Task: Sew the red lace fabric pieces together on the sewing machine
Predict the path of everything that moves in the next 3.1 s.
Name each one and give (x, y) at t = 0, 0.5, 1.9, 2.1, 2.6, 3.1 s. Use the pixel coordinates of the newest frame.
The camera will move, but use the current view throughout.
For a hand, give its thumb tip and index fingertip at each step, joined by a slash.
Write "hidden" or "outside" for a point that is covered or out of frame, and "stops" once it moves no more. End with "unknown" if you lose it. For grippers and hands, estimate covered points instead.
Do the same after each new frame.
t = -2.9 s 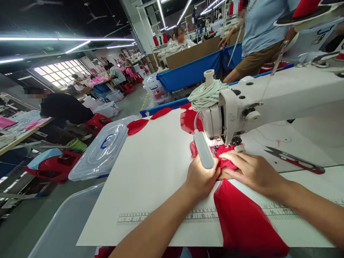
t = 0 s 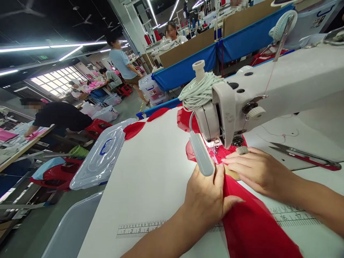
red lace fabric piece: (220, 153) (219, 153) (214, 152) stops
left hand: (247, 196)/(223, 168) (203, 159)/(207, 166) (226, 180)/(222, 162) (240, 191)/(223, 165) (232, 185)/(223, 163) (240, 189)/(222, 165)
right hand: (240, 168)/(227, 171) (240, 167)/(229, 172) (238, 162)/(224, 166) (240, 163)/(225, 167) (237, 163)/(223, 165) (235, 162)/(224, 165)

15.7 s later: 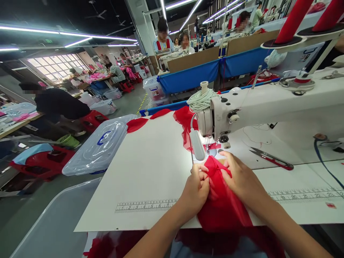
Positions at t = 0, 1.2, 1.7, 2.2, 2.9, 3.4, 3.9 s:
red lace fabric piece: (221, 197) (227, 195) (225, 191) (229, 187) stops
left hand: (212, 180)/(208, 174) (197, 172)/(198, 175) (217, 170)/(214, 165) (218, 174)/(211, 160) (213, 170)/(211, 156) stops
right hand: (228, 166)/(222, 154) (220, 176)/(208, 170) (219, 171)/(211, 167) (221, 168)/(215, 164) (218, 165)/(213, 161) stops

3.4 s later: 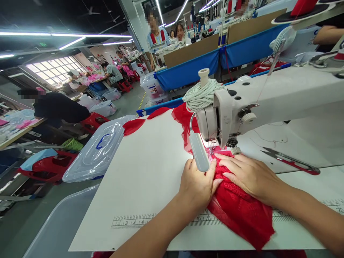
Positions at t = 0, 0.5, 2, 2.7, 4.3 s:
red lace fabric piece: (239, 199) (238, 196) (239, 194) (239, 192) (236, 178)
left hand: (218, 177)/(215, 160) (218, 177)/(215, 159) (232, 200)/(218, 167) (228, 194)/(217, 163) (233, 200)/(218, 170)
right hand: (226, 170)/(219, 165) (226, 170)/(219, 166) (239, 173)/(225, 173) (235, 168)/(221, 164) (240, 155)/(240, 154)

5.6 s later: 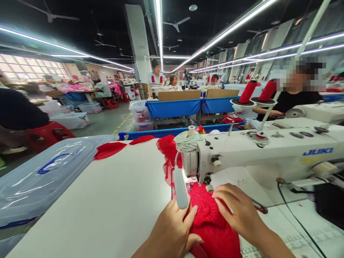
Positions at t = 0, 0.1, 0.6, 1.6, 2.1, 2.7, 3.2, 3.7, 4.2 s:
red lace fabric piece: (211, 219) (211, 223) (215, 234) (214, 234) (214, 233) (214, 231) (214, 229) (213, 227) (212, 225)
left hand: (207, 242)/(198, 208) (207, 239)/(198, 207) (210, 249)/(199, 209) (210, 246)/(197, 211) (206, 239)/(197, 205) (208, 235)/(195, 216) (213, 250)/(199, 209) (207, 239)/(196, 203) (209, 241)/(197, 209)
right hand: (221, 199)/(214, 200) (218, 207)/(209, 208) (212, 216)/(203, 216) (213, 215)/(205, 218) (212, 210)/(204, 213) (215, 214)/(205, 219) (217, 213)/(207, 220) (215, 207)/(205, 212) (215, 209)/(201, 210)

